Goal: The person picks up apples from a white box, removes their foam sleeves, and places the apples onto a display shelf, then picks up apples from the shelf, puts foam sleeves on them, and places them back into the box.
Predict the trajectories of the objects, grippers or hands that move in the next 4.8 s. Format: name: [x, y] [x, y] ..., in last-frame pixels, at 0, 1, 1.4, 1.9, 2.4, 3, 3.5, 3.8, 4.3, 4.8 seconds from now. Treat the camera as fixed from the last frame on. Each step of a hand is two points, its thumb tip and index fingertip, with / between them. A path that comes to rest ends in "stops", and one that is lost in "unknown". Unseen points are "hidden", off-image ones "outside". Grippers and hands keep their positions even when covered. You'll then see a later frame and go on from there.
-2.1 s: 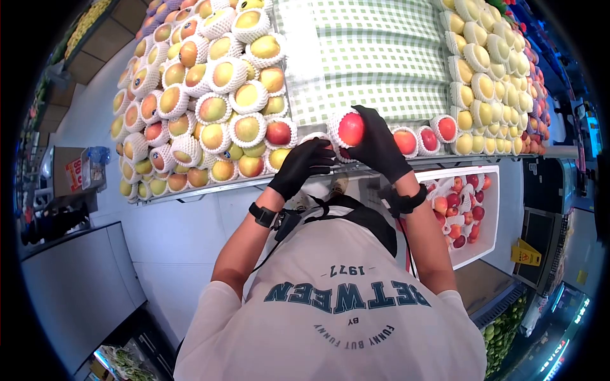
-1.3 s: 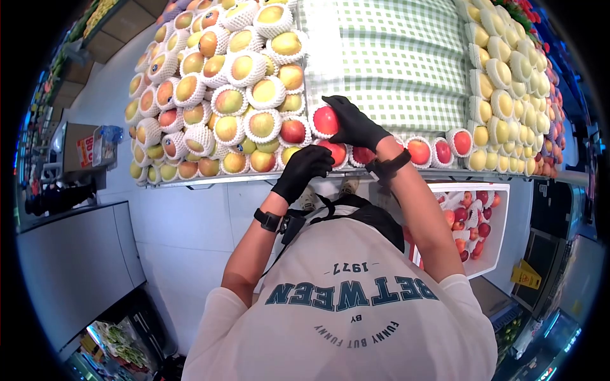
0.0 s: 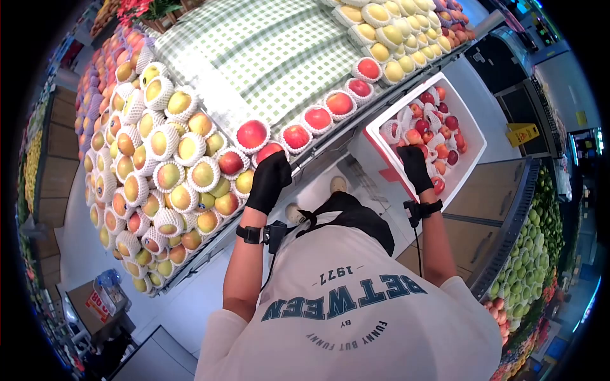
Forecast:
white foam net sleeve: [391, 131] [391, 131] [391, 131] [391, 130] [423, 131] [422, 149] [394, 141] [384, 144] [390, 148] [389, 150]
left hand: [281, 155]/[277, 168] [362, 123]/[356, 133] [363, 125]/[360, 134] [360, 132]/[360, 143] [392, 136]/[392, 132] [419, 138]/[419, 140] [397, 137]/[395, 132] [387, 137]/[386, 136] [394, 149]/[395, 142] [391, 148]/[390, 142]
right hand: [399, 149]/[400, 156] [438, 166]/[436, 168] [426, 149]/[425, 149] [393, 140]/[391, 135] [430, 148]/[428, 142] [433, 161]/[428, 158] [442, 165]/[438, 158] [443, 170]/[439, 169] [420, 162]/[424, 162] [415, 163]/[426, 160]

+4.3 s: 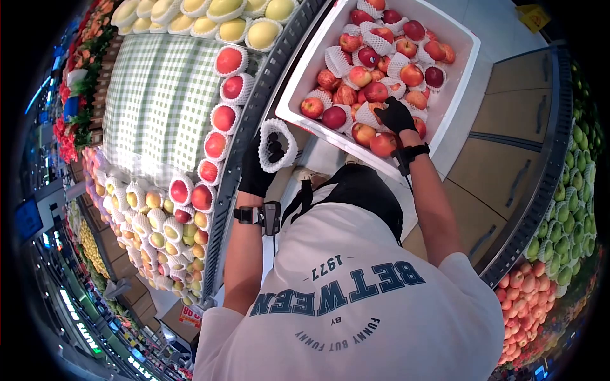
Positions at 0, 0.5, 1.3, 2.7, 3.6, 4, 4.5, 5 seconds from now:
orange-red striped apple: hidden [376, 110] [363, 93] [340, 99] [306, 108] [328, 112] [340, 104] [339, 103]
white foam net sleeve: [276, 146] [280, 146] [313, 160] [323, 157] [308, 166] [321, 160] [301, 111] [313, 99]
left hand: [279, 145]/[279, 135] [276, 145]/[278, 134] [310, 131]/[309, 108] [323, 119]/[314, 101] [279, 107]/[314, 106] [323, 121]/[323, 103] [282, 100]/[272, 85] [313, 114]/[312, 92]
right hand: [374, 109]/[385, 103] [366, 114]/[386, 100] [372, 99]/[362, 87] [332, 123]/[348, 78] [349, 111]/[343, 102] [326, 130]/[329, 95] [346, 116]/[345, 92] [326, 123]/[349, 88]

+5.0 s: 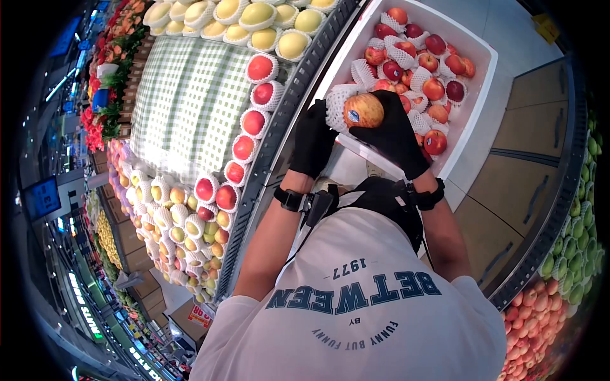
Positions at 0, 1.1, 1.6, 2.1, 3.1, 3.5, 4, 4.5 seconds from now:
orange-red striped apple: [363, 111] [345, 127] [305, 143] [268, 160] [225, 162] [208, 162] [211, 165] [215, 165]
white foam net sleeve: [339, 107] [344, 125] [306, 140] [267, 160] [222, 164] [207, 165] [210, 167] [214, 167]
left hand: [339, 121]/[338, 101] [341, 133]/[332, 112] [300, 150]/[298, 127] [250, 168]/[259, 150] [216, 170]/[228, 156] [197, 201]/[205, 190] [196, 216]/[203, 207] [195, 218]/[202, 209]
right hand: [351, 130]/[372, 98] [364, 114]/[369, 110] [318, 139]/[323, 118] [267, 182]/[256, 146] [210, 190]/[203, 159] [210, 176]/[196, 154] [215, 177]/[199, 157] [220, 178]/[201, 159]

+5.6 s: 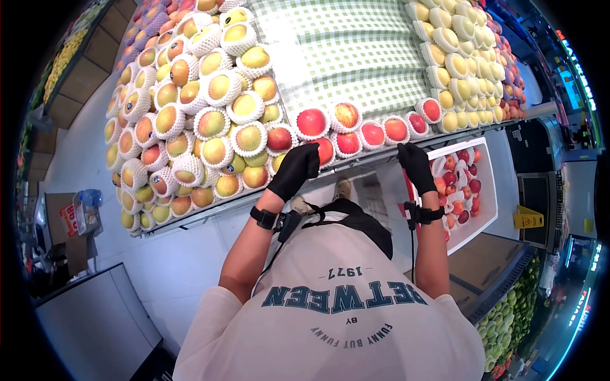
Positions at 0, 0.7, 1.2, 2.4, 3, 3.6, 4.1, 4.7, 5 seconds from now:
red-yellow streaked apple: [451, 163] [451, 163] [451, 163] [451, 163] [449, 160] [463, 172] [470, 183] stops
left hand: [313, 146]/[311, 162] [352, 149]/[340, 160] [389, 151]/[386, 160] [404, 167]/[403, 172] [406, 163]/[409, 167] [432, 169]/[430, 174] [463, 176]/[460, 177] [471, 180]/[467, 172] [470, 183]/[466, 175]
right hand: [399, 148]/[401, 155] [425, 216]/[426, 219] [433, 229]/[431, 229] [445, 170]/[451, 166] [447, 161]/[453, 157] [457, 173]/[467, 170] [464, 190]/[473, 179] stops

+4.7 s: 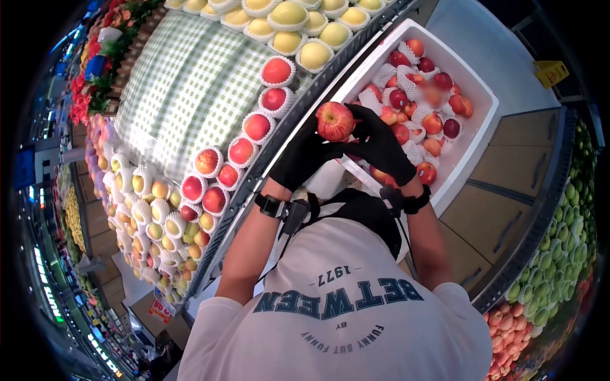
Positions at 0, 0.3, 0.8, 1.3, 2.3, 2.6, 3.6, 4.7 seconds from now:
red-yellow streaked apple: [335, 122] [340, 124] [342, 128] [334, 130] [339, 144] [340, 144] [308, 152] [354, 139]
white foam net sleeve: [369, 100] [369, 100] [369, 100] [369, 100] [369, 100] [369, 100] [372, 99] [363, 116]
left hand: [327, 131]/[333, 115] [333, 135]/[337, 118] [349, 146]/[346, 121] [341, 147]/[335, 119] [355, 163]/[335, 127] [353, 164]/[332, 127] [323, 167]/[306, 143] [359, 153]/[353, 134]
right hand: [340, 147]/[347, 108] [348, 146]/[351, 110] [353, 147]/[355, 113] [353, 145]/[353, 119] [366, 147]/[366, 126] [411, 157]/[408, 158] [372, 118]/[373, 117] [368, 137]/[373, 129]

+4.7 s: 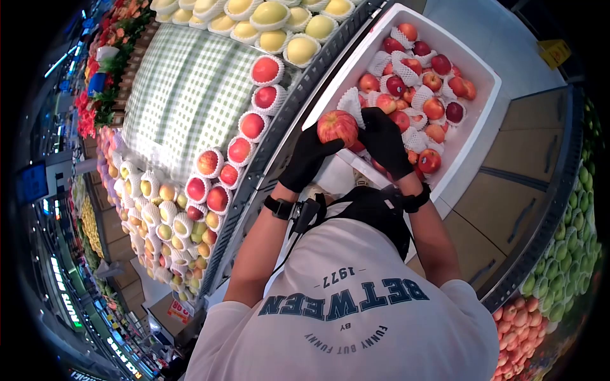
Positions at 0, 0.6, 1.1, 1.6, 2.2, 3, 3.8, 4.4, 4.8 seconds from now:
red-yellow streaked apple: [337, 129] [333, 125] [349, 120] [358, 120] [339, 127] [256, 153] [219, 176] [206, 162] [200, 116]
white foam net sleeve: [351, 105] [340, 115] [348, 121] [359, 118] [338, 128] [255, 152] [219, 176] [206, 162] [207, 112]
left hand: [344, 142]/[339, 124] [337, 133]/[330, 126] [326, 129]/[325, 118] [336, 133]/[340, 109] [328, 129]/[329, 122] [248, 153]/[257, 134] [206, 165]/[219, 157] [198, 185]/[209, 179] [199, 178]/[182, 169]
right hand: [356, 126]/[362, 117] [345, 128]/[350, 108] [358, 127]/[355, 99] [356, 132]/[369, 92] [343, 149]/[347, 106] [264, 167]/[251, 131] [221, 195]/[200, 163] [213, 172]/[195, 150] [209, 127]/[191, 109]

